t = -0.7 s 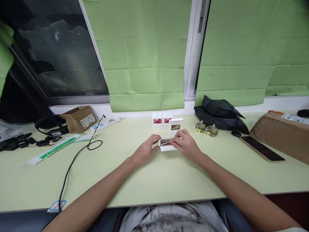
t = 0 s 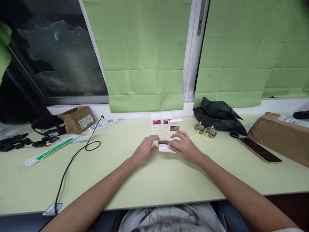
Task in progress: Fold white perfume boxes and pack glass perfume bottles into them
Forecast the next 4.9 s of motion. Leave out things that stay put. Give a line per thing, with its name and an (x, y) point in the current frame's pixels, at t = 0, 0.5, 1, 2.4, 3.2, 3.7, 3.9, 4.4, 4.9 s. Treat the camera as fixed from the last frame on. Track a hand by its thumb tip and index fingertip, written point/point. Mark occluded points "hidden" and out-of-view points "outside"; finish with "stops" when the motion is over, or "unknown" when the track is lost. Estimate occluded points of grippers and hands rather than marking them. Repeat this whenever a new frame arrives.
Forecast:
white perfume box with gold picture: (166, 146) (165, 143) (163, 141) (162, 140) (151, 131) stops
left hand: (155, 146)/(160, 140) (155, 145)/(159, 139) (158, 143)/(156, 132) (158, 144)/(152, 130) (148, 137)/(145, 130) (147, 138)/(145, 130) (148, 138)/(143, 130) (150, 139)/(144, 129) (150, 139)/(144, 129)
right hand: (171, 146)/(168, 147) (174, 143)/(167, 140) (174, 140)/(171, 131) (173, 141)/(172, 131) (177, 137)/(176, 137) (189, 130)/(190, 127) (195, 129)/(198, 123) (194, 129)/(197, 122) (194, 128)/(195, 122)

